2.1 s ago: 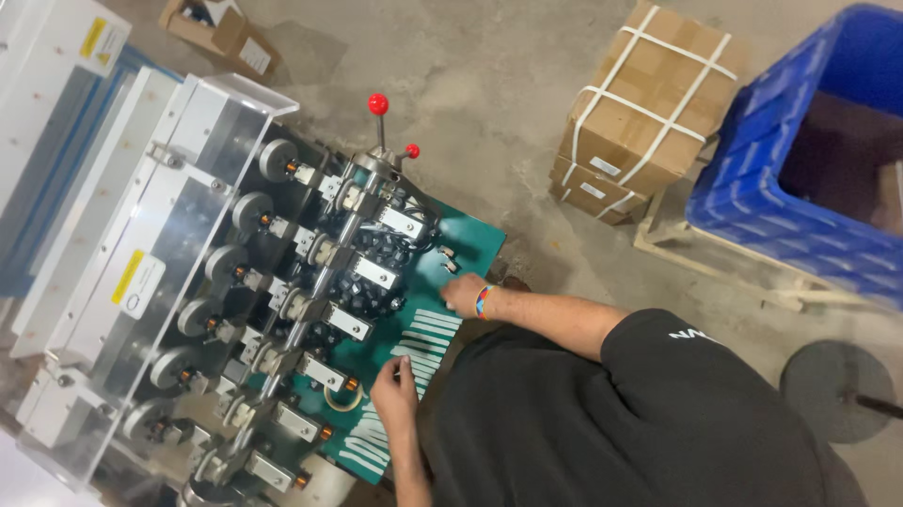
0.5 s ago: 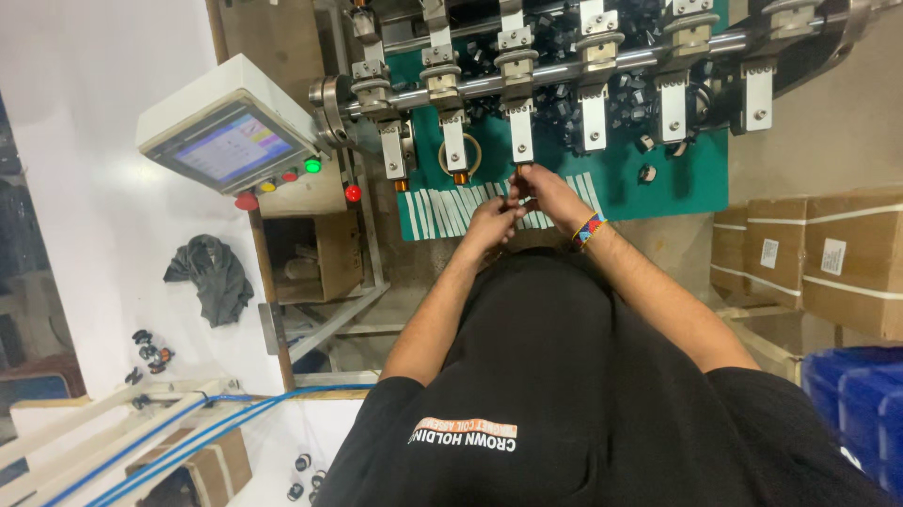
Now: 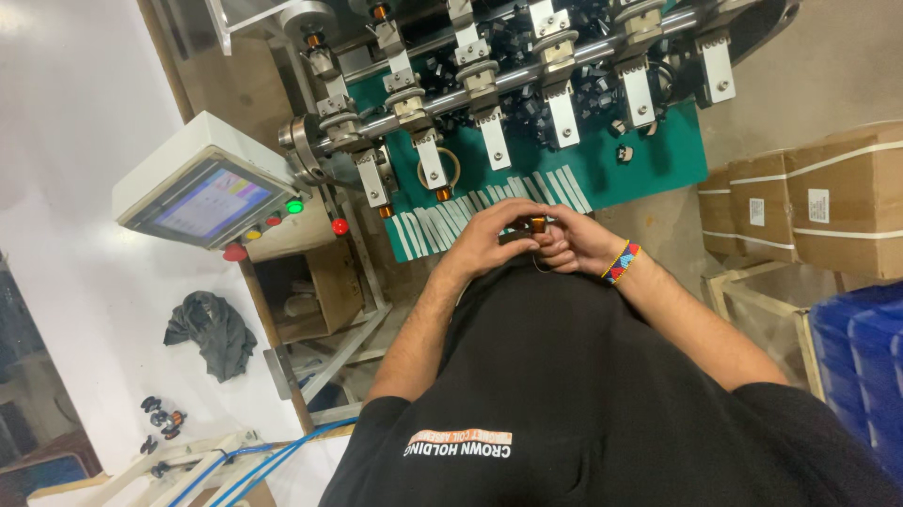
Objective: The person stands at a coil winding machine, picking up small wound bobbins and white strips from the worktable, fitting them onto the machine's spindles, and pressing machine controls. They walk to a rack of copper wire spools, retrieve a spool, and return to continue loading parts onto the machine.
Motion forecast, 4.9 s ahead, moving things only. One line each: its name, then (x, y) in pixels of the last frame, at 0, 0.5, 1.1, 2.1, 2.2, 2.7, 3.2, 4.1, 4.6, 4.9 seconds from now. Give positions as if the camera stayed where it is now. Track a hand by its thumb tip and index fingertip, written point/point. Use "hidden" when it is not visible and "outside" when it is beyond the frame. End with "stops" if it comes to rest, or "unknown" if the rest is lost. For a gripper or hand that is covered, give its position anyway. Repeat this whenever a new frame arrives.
copper-wound black bobbin: (536, 225) (576, 213) (565, 197) (536, 205) (545, 203) (533, 200) (570, 201) (572, 205) (547, 217) (545, 227)
white tape strip: (576, 187) (576, 187) (576, 187) (549, 216) (554, 220) (578, 212) (573, 230) (579, 209) (546, 215) (545, 228)
left hand: (533, 242)/(538, 209) (567, 224)/(571, 199) (563, 209)/(550, 189) (538, 217)/(530, 181) (545, 217)/(544, 185) (533, 213)/(523, 192) (567, 217)/(549, 170) (551, 209)/(565, 197) (540, 241)/(536, 195) (542, 242)/(535, 195)
right hand: (541, 206)/(554, 238) (589, 211)/(581, 219) (578, 224)/(578, 236) (547, 207)/(547, 190) (550, 205)/(552, 184) (578, 219)/(581, 208) (580, 216)/(580, 199) (597, 198)/(598, 194) (562, 216)/(559, 208) (553, 216)/(554, 213)

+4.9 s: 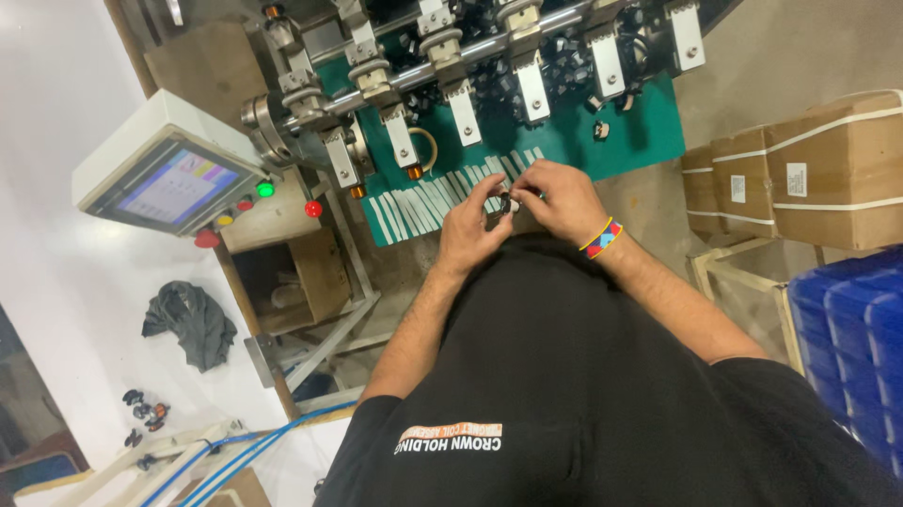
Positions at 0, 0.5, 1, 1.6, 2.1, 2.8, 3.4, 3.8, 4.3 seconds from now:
copper-wound black bobbin: (508, 203) (523, 209) (576, 182) (603, 138) stops
copper-wound black bobbin: (413, 172) (413, 172) (413, 172) (413, 172) (413, 172) (480, 207) (518, 152) (539, 191) (532, 162)
left hand: (508, 219)/(499, 172) (521, 213)/(517, 205) (518, 199)/(511, 202) (393, 132)/(388, 128) (413, 184)/(419, 192) (470, 222)/(470, 193) (506, 168)/(498, 140) (520, 191)/(523, 173) (514, 170)/(513, 153)
right hand: (518, 192)/(518, 189) (529, 216)/(527, 200) (576, 184)/(578, 175) (550, 200)/(555, 191) (441, 178)/(435, 170) (477, 189)/(493, 217) (518, 170)/(518, 186) (550, 168)/(547, 175) (532, 195)/(533, 205)

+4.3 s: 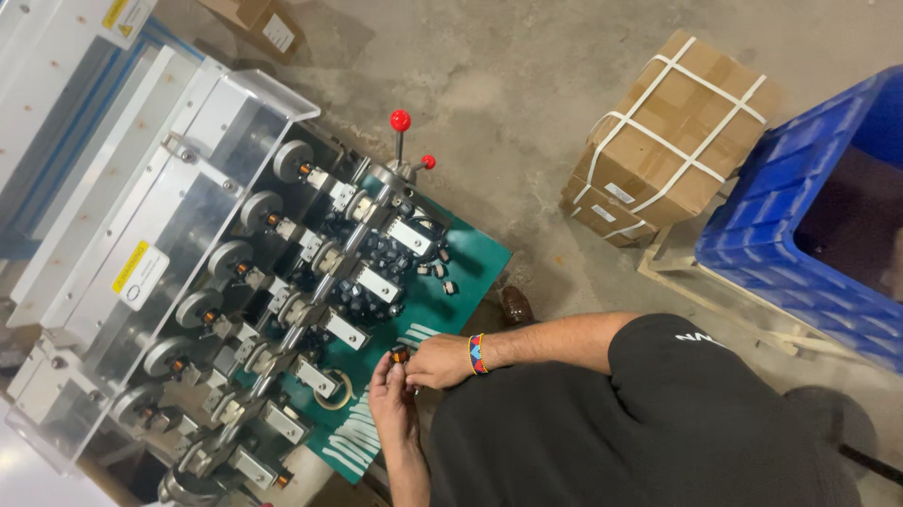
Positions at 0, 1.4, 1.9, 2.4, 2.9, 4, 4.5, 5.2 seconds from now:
copper-wound black bobbin: (399, 356) (351, 430) (363, 401) (362, 388) (362, 424) (437, 310) (442, 295) (442, 295)
white tape strip: hidden (391, 431) (400, 393) (391, 375) (383, 407) hidden hidden hidden
left hand: (396, 366)/(390, 352) (384, 416)/(362, 408) (394, 394)/(376, 378) (378, 386)/(374, 366) (381, 416)/(377, 390) (293, 451)/(289, 451) (268, 473)/(266, 470) (320, 475)/(321, 473)
right hand: (411, 384)/(422, 385) (394, 415)/(383, 404) (402, 387)/(389, 355) (406, 368)/(407, 365) (386, 389)/(385, 379) (448, 309)/(439, 297) (432, 362)/(425, 351) (312, 447)/(330, 458)

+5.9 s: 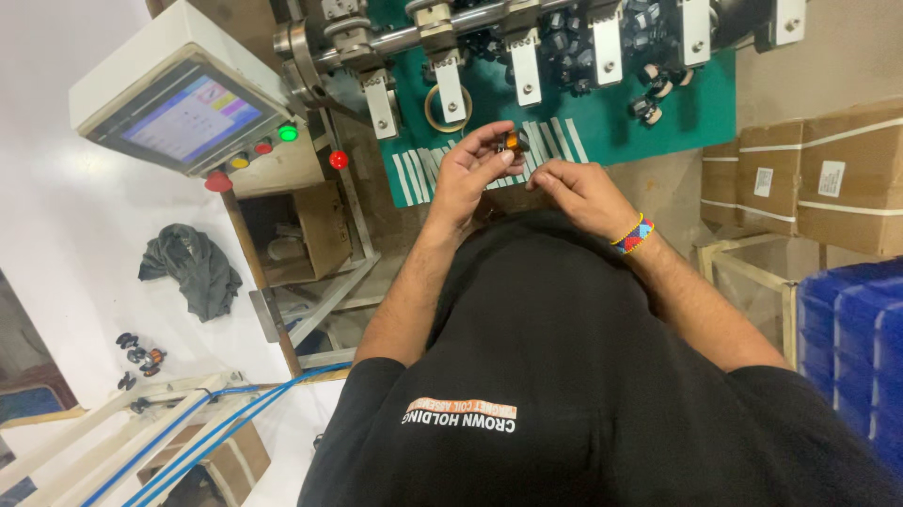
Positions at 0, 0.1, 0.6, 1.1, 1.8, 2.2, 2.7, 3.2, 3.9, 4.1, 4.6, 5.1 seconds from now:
copper-wound black bobbin: (511, 142) (542, 167) (560, 137) (509, 163) (502, 166) (494, 171) (541, 168) (573, 163) (645, 159) (656, 152) (688, 120) (694, 88)
white tape strip: (576, 141) (576, 141) (576, 141) (576, 141) (575, 141) (518, 198) (545, 197) (576, 170) (634, 163) (639, 156) hidden hidden
left hand: (508, 154)/(512, 124) (529, 180)/(539, 153) (546, 155)/(537, 130) (502, 179)/(487, 158) (506, 177)/(495, 151) (504, 182)/(493, 149) (531, 184)/(536, 156) (537, 167)/(551, 154) (610, 183)/(605, 122) (616, 172)/(598, 128) (607, 149)/(583, 110) (574, 96)/(571, 36)
right hand: (544, 176)/(538, 184) (552, 166)/(549, 170) (550, 184)/(554, 195) (559, 126)/(558, 116) (565, 120)/(565, 114) (533, 189)/(533, 174) (545, 178)/(550, 154) (577, 161)/(577, 155) (623, 152)/(624, 146) (642, 167)/(633, 144) (668, 132)/(671, 115) (649, 216)/(645, 215)

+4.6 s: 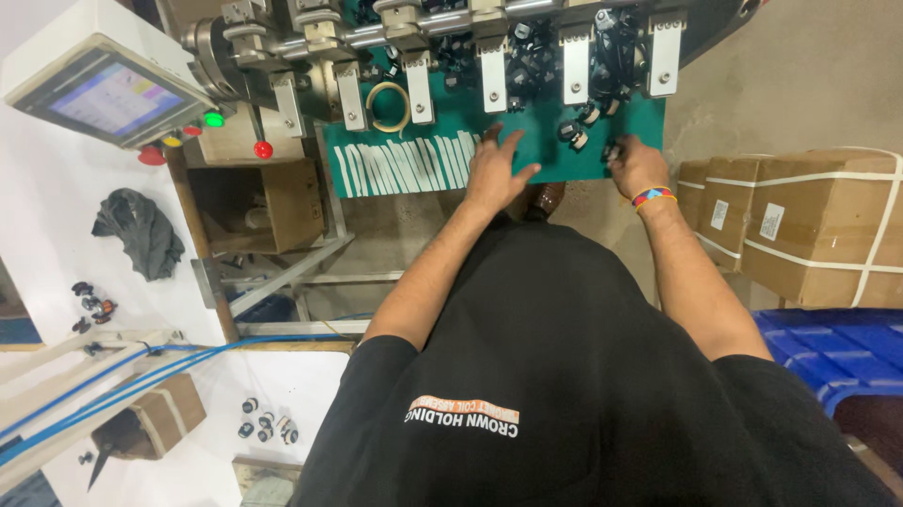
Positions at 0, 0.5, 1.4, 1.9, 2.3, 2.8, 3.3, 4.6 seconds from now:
copper-wound black bobbin: (614, 151) (621, 123) stops
handful of empty black bobbins: hidden hidden hidden hidden hidden (471, 170) (394, 124) (440, 157)
left hand: (538, 167)/(521, 126) (515, 112)/(510, 54) (474, 81)/(495, 73) (488, 109)/(487, 95) (491, 107)/(483, 90) (486, 135)/(494, 150) (381, 93)/(407, 101) (455, 162)/(454, 137)
right hand: (610, 157)/(615, 141) (585, 236)/(585, 235) (580, 247)/(579, 248) (579, 246)/(577, 244) (580, 246)/(577, 243) (504, 165)/(503, 153) (509, 173)/(513, 167) (509, 166)/(512, 160)

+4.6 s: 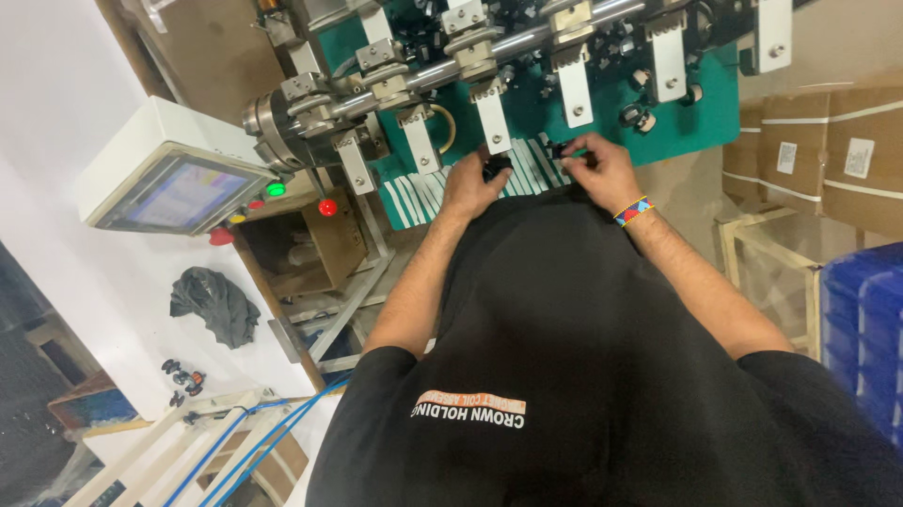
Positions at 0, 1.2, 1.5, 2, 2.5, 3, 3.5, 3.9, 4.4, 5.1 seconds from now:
empty black bobbin: (559, 149) (751, 81) stops
empty black bobbin: hidden (615, 157) (661, 153) (650, 142) (641, 97) (669, 103) stops
empty black bobbin: hidden hidden hidden hidden (574, 175) (596, 178) (576, 172) (575, 123) stops
empty black bobbin: hidden hidden hidden hidden hidden hidden hidden (519, 187) (516, 170) (513, 145)
handful of empty black bobbins: (495, 168) (586, 190) (615, 171) (622, 165) (558, 199) (559, 204) (541, 201) (512, 215) (498, 214) (462, 207)
left hand: (512, 169)/(505, 144) (593, 160)/(587, 147) (640, 160)/(631, 141) (637, 160)/(639, 133) (565, 173)/(563, 158) (570, 171)/(581, 173) (549, 162)/(566, 164) (525, 177)/(526, 174) (500, 159)/(518, 159) (471, 199)/(463, 171)
right hand: (567, 161)/(570, 154) (714, 86)/(699, 82) (713, 82)/(678, 94) (626, 147)/(613, 144) (632, 106)/(626, 102) (601, 172)/(581, 155) (572, 178)/(570, 163) (570, 125)/(576, 118) (525, 182)/(523, 170) (522, 153)/(515, 149)

